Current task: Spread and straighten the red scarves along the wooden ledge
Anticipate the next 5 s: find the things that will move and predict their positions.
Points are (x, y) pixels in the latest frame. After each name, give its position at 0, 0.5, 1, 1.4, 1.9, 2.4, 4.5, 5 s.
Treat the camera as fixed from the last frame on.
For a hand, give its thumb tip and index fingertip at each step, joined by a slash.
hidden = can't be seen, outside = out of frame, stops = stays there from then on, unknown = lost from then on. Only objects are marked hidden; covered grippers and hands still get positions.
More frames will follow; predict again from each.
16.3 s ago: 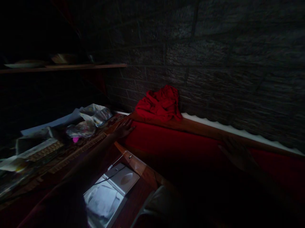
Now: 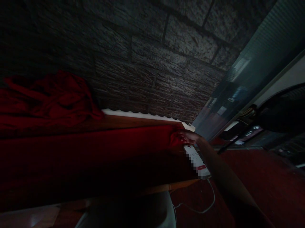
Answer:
long red fringed scarf: (88, 155) (88, 155) (111, 150) (140, 142) (151, 137) (150, 137) (147, 142) (149, 139)
right hand: (177, 132)/(177, 134) (176, 135)/(177, 136) (172, 134)/(172, 135) (175, 142)/(173, 140) (168, 138)/(163, 131) (171, 138)/(169, 135) unknown

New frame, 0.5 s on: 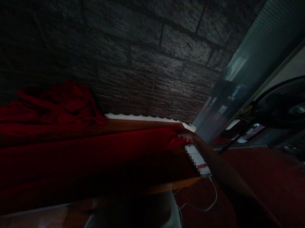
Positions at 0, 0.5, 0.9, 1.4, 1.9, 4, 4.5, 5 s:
long red fringed scarf: (93, 158) (115, 152) (142, 143) (152, 138) (151, 138) (149, 143) (150, 140) (152, 143)
right hand: (177, 136)/(178, 137) (173, 135)/(173, 135) (176, 142)/(174, 141) (169, 138)/(164, 132) (171, 138)/(169, 135) unknown

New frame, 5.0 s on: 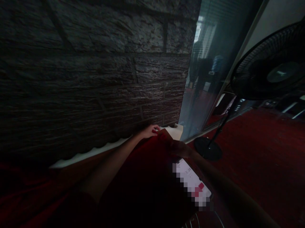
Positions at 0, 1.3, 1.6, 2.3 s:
left hand: (157, 136)/(160, 132) (161, 130)/(160, 126) (162, 128)/(162, 124) (160, 134)/(160, 128)
right hand: (169, 152)/(170, 149) (161, 148)/(161, 147) (160, 152)/(157, 142) (170, 146)/(172, 144)

